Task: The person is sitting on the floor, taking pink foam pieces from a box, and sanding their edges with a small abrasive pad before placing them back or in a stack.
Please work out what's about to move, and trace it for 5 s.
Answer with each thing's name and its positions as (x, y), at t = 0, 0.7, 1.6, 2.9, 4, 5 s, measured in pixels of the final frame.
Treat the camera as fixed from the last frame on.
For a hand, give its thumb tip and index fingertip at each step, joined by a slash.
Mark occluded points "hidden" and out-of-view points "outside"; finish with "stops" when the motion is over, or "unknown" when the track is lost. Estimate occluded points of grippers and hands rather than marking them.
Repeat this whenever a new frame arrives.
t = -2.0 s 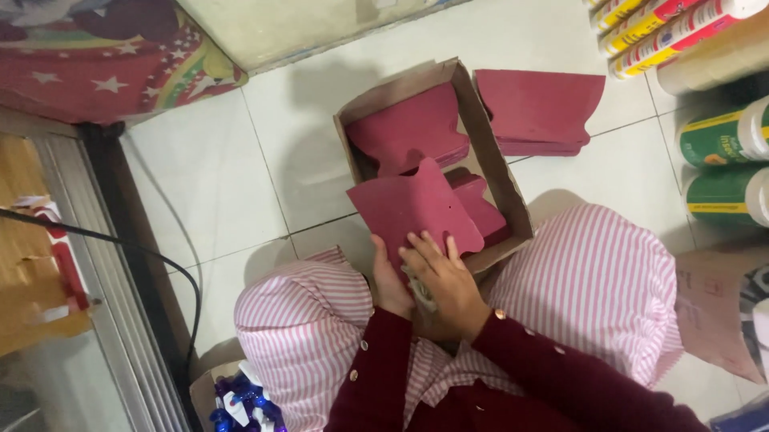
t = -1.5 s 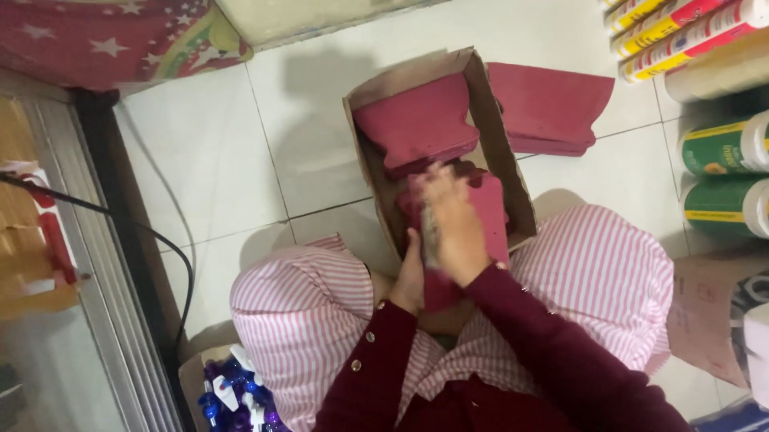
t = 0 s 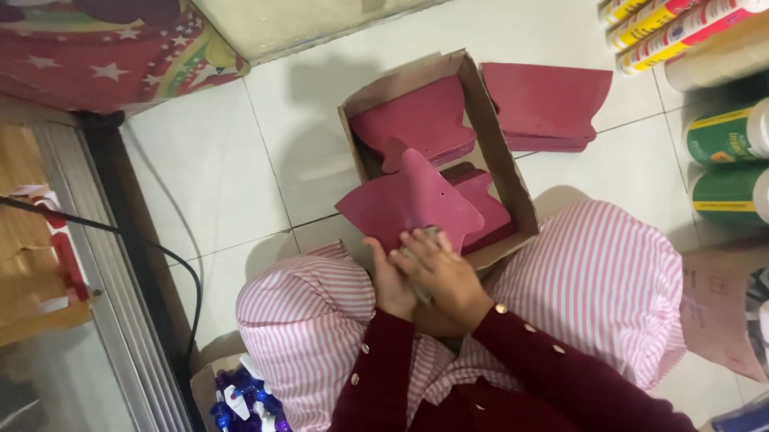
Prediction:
crumpled grey-beige wiping cloth: (425, 250) (425, 239) (515, 179) (506, 257) (427, 226) (424, 249)
dark pink shaped flat piece: (408, 210) (425, 208) (495, 257) (439, 193) (447, 208) (441, 208)
left hand: (364, 233)/(407, 222) (378, 229)/(428, 215) (459, 247)/(449, 216) (477, 262)/(431, 212) (397, 220)/(419, 206) (386, 216)/(410, 208)
right hand: (413, 274)/(392, 248) (419, 256)/(399, 237) (515, 161)/(508, 156) (496, 235)/(502, 219) (415, 251)/(422, 187) (421, 267)/(411, 251)

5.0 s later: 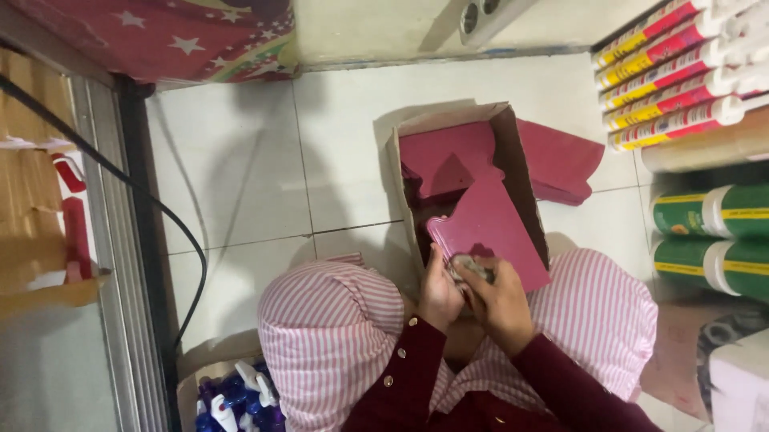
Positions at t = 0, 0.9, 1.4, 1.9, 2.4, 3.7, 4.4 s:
crumpled grey-beige wiping cloth: (469, 269) (453, 247) (463, 249) (447, 266) (527, 230) (516, 219) (469, 263)
dark pink shaped flat piece: (487, 234) (490, 233) (496, 231) (472, 219) (482, 249) (484, 259) (460, 234)
left hand: (435, 234)/(452, 230) (427, 244)/(454, 235) (439, 246)/(460, 234) (424, 245)/(446, 231) (437, 256)/(452, 233) (453, 259)/(449, 223) (415, 245)/(438, 234)
right hand: (463, 286)/(456, 269) (447, 262)/(441, 244) (458, 259)/(454, 245) (452, 279)/(451, 248) (522, 238)/(535, 215) (517, 232)/(514, 207) (468, 300)/(461, 254)

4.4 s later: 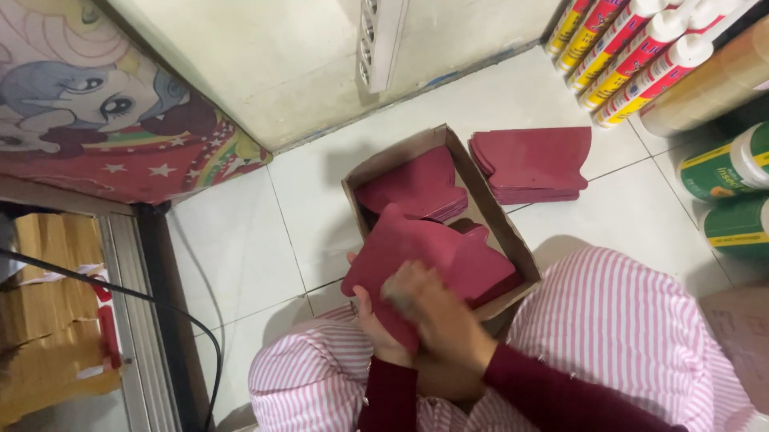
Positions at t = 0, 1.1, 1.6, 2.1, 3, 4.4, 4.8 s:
crumpled grey-beige wiping cloth: (402, 294) (448, 232) (420, 254) (512, 235) (483, 224) (514, 195) (513, 251)
dark pink shaped flat piece: (402, 266) (436, 295) (438, 298) (467, 259) (434, 186) (410, 192) (410, 192)
dark pink shaped flat piece: (533, 158) (533, 158) (533, 158) (533, 158) (533, 158) (536, 160) (480, 193)
left hand: (356, 286)/(381, 271) (385, 293)/(406, 268) (397, 294)/(409, 265) (450, 302)/(457, 289) (430, 265)/(407, 233) (450, 285)/(454, 271) (423, 306)/(433, 262)
right hand: (410, 331)/(390, 287) (447, 252)/(446, 217) (427, 269)/(419, 238) (500, 236)/(496, 204) (479, 206)/(486, 203) (528, 205)/(526, 191) (492, 242)/(518, 248)

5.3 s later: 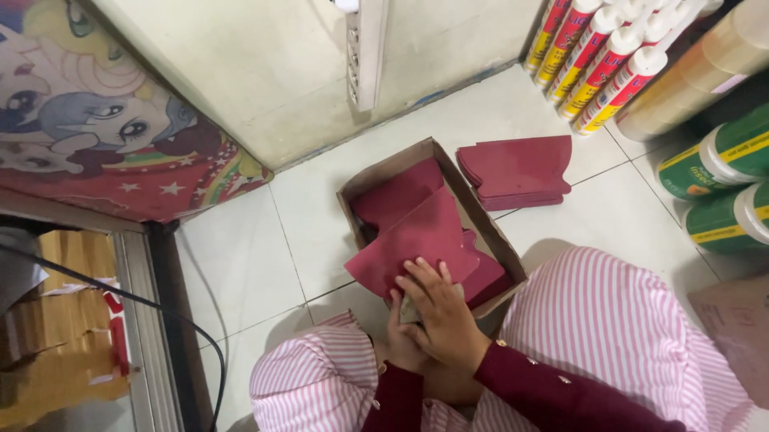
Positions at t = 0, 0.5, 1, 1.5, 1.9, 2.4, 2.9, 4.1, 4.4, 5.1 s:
crumpled grey-beige wiping cloth: (416, 307) (431, 271) (473, 224) (465, 230) (405, 300) (436, 239) (425, 248) (455, 272) (396, 297) hidden
dark pink shaped flat piece: (411, 250) (424, 254) (441, 281) (422, 272) (418, 261) (427, 276) (428, 294) (409, 279) (423, 259) (438, 265)
left hand: (394, 288)/(422, 267) (406, 291)/(433, 273) (414, 291)/(433, 276) (421, 328)/(422, 302) (379, 277)/(416, 256) (393, 280)/(427, 268) (399, 283)/(433, 271) (360, 267)/(358, 249) (360, 278)/(395, 286) (369, 297)/(393, 269)
right hand: (404, 325)/(401, 277) (432, 263)/(436, 225) (461, 221)/(464, 202) (455, 219)/(457, 212) (394, 303)/(385, 264) (421, 247)/(444, 206) (413, 257)/(407, 221) (455, 286)/(439, 274) (392, 340)/(381, 304) (377, 313)/(368, 293)

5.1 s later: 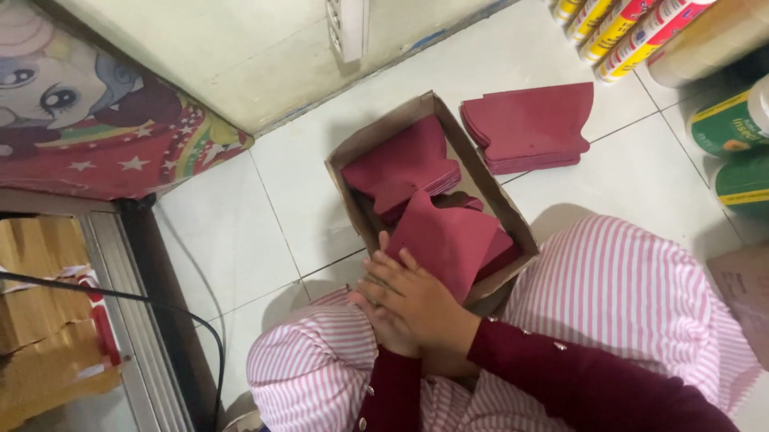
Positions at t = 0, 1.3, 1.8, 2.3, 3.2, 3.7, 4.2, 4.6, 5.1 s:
crumpled grey-beige wiping cloth: hidden (441, 203) (422, 216) (514, 201) (454, 224) (485, 172) (508, 157) (523, 156) (517, 170)
dark pink shaped flat piece: (439, 246) (416, 259) (403, 242) (432, 248) (432, 254) (449, 264) stops
left hand: (363, 285)/(389, 252) (364, 272)/(377, 245) (344, 267)/(371, 240) (360, 261)/(378, 236) (368, 257)/(377, 239) (434, 270)/(409, 230) (437, 267)/(412, 231) (383, 283)/(347, 247) (362, 271)/(337, 242)
right hand: (372, 310)/(361, 287) (439, 217)/(441, 180) (422, 229)/(415, 198) (542, 168)/(491, 178) (440, 240)/(438, 216) (473, 185)/(476, 155) (521, 170)/(516, 152) (531, 173)/(529, 153) (519, 187)/(515, 165)

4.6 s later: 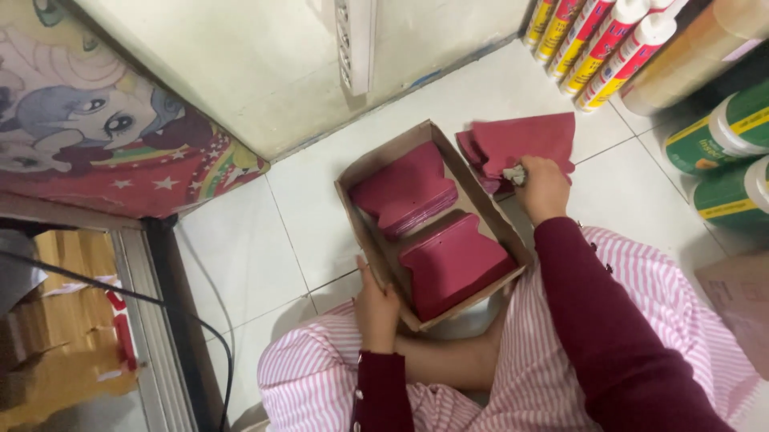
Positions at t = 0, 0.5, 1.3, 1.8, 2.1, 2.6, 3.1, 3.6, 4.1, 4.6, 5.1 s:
crumpled grey-beige wiping cloth: (514, 175) (509, 186) (484, 187) (486, 186) (531, 150) (395, 331) (454, 231) (436, 234) (422, 235) (411, 253) (400, 268)
dark pink shaped flat piece: (525, 145) (525, 149) (529, 150) (527, 149) (517, 127) (378, 243) (395, 246) (385, 245) (375, 244) (394, 245) (425, 247)
open cardboard box: (433, 224) (423, 218) stops
left hand: (387, 289)/(354, 256) (368, 278)/(345, 252) (389, 265)/(359, 253) (390, 265)/(360, 253) (392, 260)/(354, 243) (369, 275)/(410, 269) (379, 275)/(405, 264) (367, 276)/(397, 258) (357, 282)/(382, 262) (381, 279)/(404, 268) (390, 267)/(418, 262)
right hand: (522, 190)/(520, 172) (511, 201)/(507, 182) (498, 199)/(480, 179) (494, 199)/(482, 177) (527, 156)/(523, 138) (402, 329)/(384, 320) (446, 240)/(455, 228) (439, 246)/(428, 237) (426, 252)/(412, 241) (408, 259)/(411, 250) (395, 287)/(384, 252)

